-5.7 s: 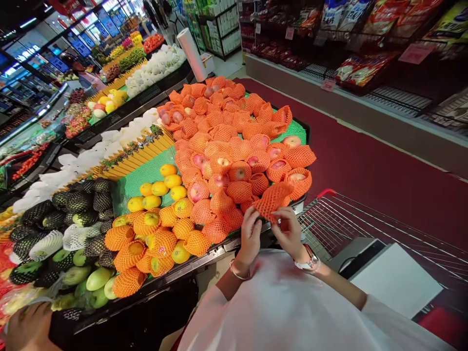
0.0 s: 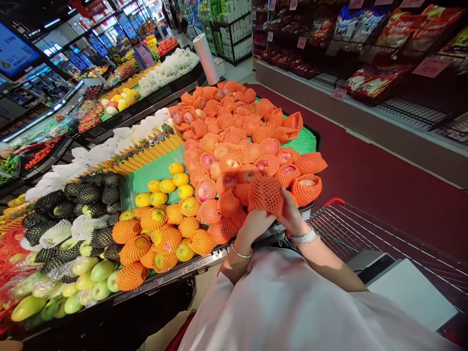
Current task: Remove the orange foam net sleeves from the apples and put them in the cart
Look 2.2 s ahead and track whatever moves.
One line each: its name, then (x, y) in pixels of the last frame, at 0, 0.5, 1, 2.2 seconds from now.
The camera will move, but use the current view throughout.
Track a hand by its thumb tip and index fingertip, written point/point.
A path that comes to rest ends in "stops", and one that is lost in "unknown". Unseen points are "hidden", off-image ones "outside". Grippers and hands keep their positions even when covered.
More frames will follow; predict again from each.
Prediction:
orange foam net sleeve: (265, 196) (278, 203) (272, 210) (277, 208)
left hand: (280, 205)/(279, 201) (245, 194)/(249, 187) (251, 188)/(254, 191) (252, 204)/(262, 197)
right hand: (279, 190)/(267, 185) (296, 187)/(277, 185) (285, 196)/(268, 199) (294, 190)/(293, 191)

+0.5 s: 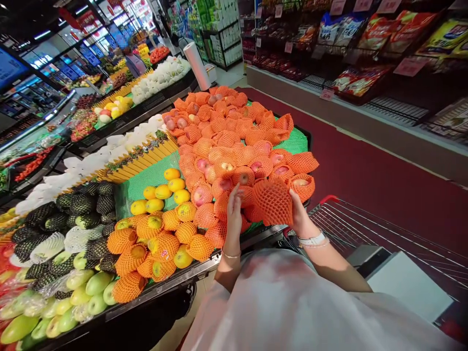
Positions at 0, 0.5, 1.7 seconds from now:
orange foam net sleeve: (272, 203) (266, 210) (271, 208)
left hand: (239, 196)/(243, 189) (245, 190)/(248, 192) (246, 205)/(257, 197)
right hand: (287, 186)/(270, 186) (278, 196)/(262, 199) (286, 190)/(285, 190)

